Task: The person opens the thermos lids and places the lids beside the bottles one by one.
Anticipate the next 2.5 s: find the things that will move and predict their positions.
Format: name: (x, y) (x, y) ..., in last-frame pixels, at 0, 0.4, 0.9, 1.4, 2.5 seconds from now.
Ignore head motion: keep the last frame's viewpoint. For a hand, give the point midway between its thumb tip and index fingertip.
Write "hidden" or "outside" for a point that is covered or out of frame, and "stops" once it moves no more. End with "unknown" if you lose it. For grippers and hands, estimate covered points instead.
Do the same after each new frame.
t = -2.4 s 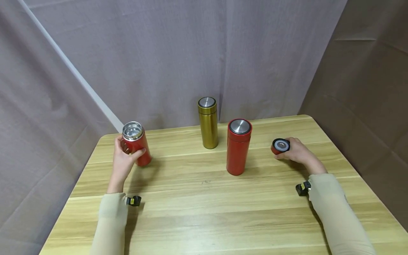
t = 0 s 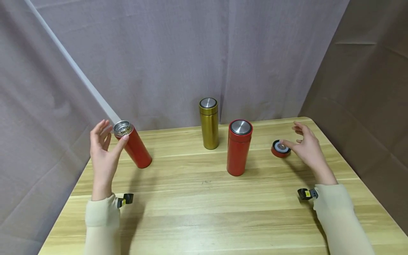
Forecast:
left hand: (126, 129) (173, 134) (218, 140) (248, 151) (248, 146)
right hand: (294, 130) (294, 131) (291, 133) (287, 135) (289, 137)

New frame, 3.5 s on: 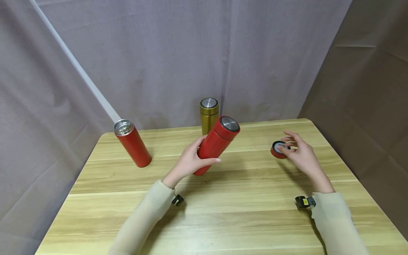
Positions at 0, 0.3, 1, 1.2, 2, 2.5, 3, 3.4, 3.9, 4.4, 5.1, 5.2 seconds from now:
red thermos bottle: (212, 150) (210, 153) (210, 159) (211, 160) (212, 164) (208, 164) (208, 167) (207, 173) (202, 163) stops
red thermos lid with silver top: (228, 127) (231, 136) (237, 145) (238, 149) (241, 155) (239, 156) (240, 158) (239, 161) (234, 155) (232, 157) stops
left hand: (223, 148) (221, 152) (223, 158) (223, 159) (223, 163) (221, 164) (222, 167) (221, 171) (215, 163) stops
right hand: (287, 138) (284, 139) (256, 147) (249, 149) (245, 153) (243, 155) (244, 157) (242, 160) (239, 152) (238, 158) stops

